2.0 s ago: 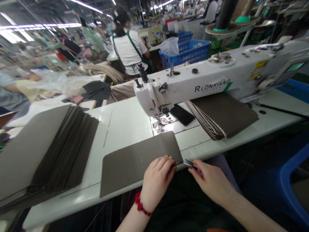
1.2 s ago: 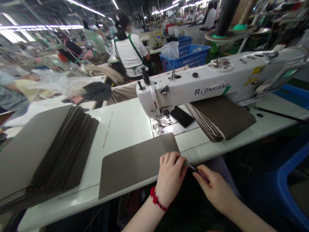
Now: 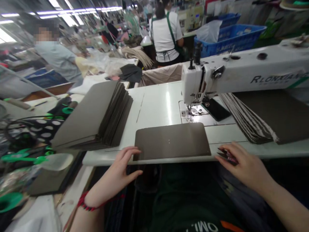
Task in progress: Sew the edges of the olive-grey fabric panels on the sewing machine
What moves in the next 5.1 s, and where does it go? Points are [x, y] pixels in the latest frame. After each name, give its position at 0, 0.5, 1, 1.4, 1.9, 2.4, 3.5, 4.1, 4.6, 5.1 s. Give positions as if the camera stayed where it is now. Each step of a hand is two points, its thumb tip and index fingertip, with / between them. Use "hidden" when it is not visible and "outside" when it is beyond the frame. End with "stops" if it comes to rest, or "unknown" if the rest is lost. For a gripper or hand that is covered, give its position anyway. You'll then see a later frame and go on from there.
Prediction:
olive-grey fabric panel: [172, 142] [174, 145] [181, 161] [183, 163] [187, 165] [62, 78] [86, 113] stops
olive-grey fabric panel: [278, 115] [278, 115] [278, 115] [278, 115] [278, 115] [278, 115] [279, 113] [196, 158] [176, 155] [180, 147]
thread snips: [226, 155] [220, 158] [247, 138] [250, 139] [254, 140] [230, 140] [277, 140] [222, 131] [194, 126] [196, 127]
left hand: [141, 168]/[142, 155] [135, 160]/[142, 152] [125, 148]/[130, 146] [126, 148]/[132, 143] [129, 148]/[134, 144] [5, 97]/[9, 85] unknown
right hand: [219, 158]/[220, 150] [216, 159]/[206, 147] [232, 142]/[229, 139] [236, 144]/[232, 141] [239, 146]/[234, 144] [221, 144]/[213, 141] [273, 136]/[274, 117] [197, 202]/[196, 199] [199, 127]/[191, 118] [202, 127]/[192, 118]

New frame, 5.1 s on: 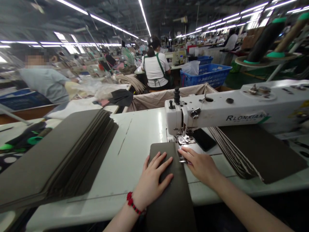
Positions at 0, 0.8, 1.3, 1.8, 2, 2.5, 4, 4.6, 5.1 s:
olive-grey fabric panel: [168, 187] [169, 180] [167, 173] [166, 159] [165, 153] [163, 140] hidden [158, 125] [159, 126]

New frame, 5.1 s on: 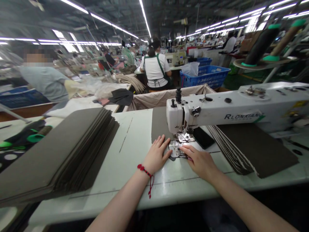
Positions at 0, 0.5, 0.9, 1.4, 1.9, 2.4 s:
olive-grey fabric panel: [161, 124] [150, 166] [153, 184] [157, 186] [159, 185] [160, 184]
thread snips: [185, 157] [187, 156] [214, 180] [213, 203] [212, 202] [220, 200]
left hand: [172, 151]/[170, 140] [142, 164]/[144, 152] [140, 182]/[157, 170] [201, 199]/[202, 195] [199, 195]/[201, 197] [160, 231]/outside
right hand: [191, 158]/[180, 147] [192, 158]/[183, 148] [207, 181]/[210, 187] [214, 209]/[216, 212] [212, 206]/[214, 212] [215, 203]/[215, 197]

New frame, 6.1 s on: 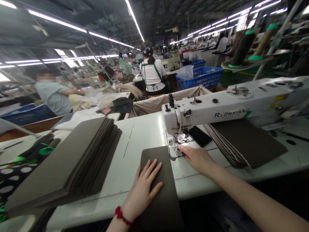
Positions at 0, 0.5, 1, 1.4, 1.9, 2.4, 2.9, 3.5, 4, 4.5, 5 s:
olive-grey fabric panel: [158, 188] [170, 181] [171, 180] [173, 181] [173, 179] [171, 168] [168, 154] [165, 140] [160, 131] [161, 128] [160, 128]
left hand: [158, 180]/[162, 164] [173, 173]/[173, 155] [174, 169]/[175, 153] unknown

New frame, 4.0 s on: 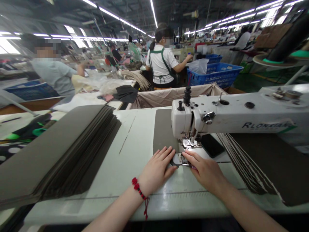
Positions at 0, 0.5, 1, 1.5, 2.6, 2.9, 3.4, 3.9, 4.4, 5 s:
olive-grey fabric panel: [164, 130] [165, 125] [164, 125] [164, 124] [162, 185] [160, 191] stops
thread snips: [189, 165] [189, 165] [189, 165] [191, 164] [236, 230] [229, 224] [228, 220] [225, 220] [225, 218] [224, 217]
left hand: [176, 167]/[177, 151] [177, 160]/[176, 145] [177, 160]/[176, 144] [175, 156]/[174, 144] [150, 191]/[168, 184] [204, 216]/[206, 203] [216, 212]/[214, 215] [214, 213]/[216, 207] [213, 211]/[216, 207] [214, 211]/[215, 211]
right hand: [195, 166]/[183, 153] [195, 166]/[184, 154] [195, 165]/[184, 154] [194, 166]/[184, 154] outside/[228, 230] outside [229, 226]/[230, 231] [229, 227]/[230, 231] [228, 225]/[229, 229] [226, 223]/[228, 231]

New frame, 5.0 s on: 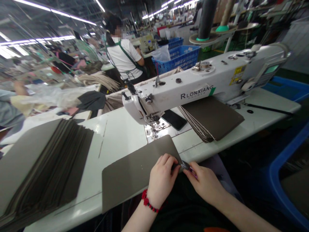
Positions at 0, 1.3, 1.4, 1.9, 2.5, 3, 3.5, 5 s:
olive-grey fabric panel: [140, 171] [142, 170] [142, 170] [140, 171] [139, 202] [146, 202] [145, 190] [116, 195]
thread snips: [186, 167] [196, 163] [191, 166] [177, 169] [188, 144] [186, 146] hidden [156, 152]
left hand: [177, 166]/[178, 166] [126, 214]/[125, 222] [112, 220]/[113, 218] [101, 206]/[110, 195] [61, 208]/[79, 199] [83, 202]/[93, 192] [94, 213]/[100, 211] [65, 226]/[63, 217]
right hand: [187, 170]/[190, 174] [191, 167]/[194, 165] [186, 169]/[187, 163] [178, 171]/[170, 163] [178, 156]/[180, 153] [178, 156]/[180, 155] [209, 188]/[198, 193] [163, 163]/[152, 154]

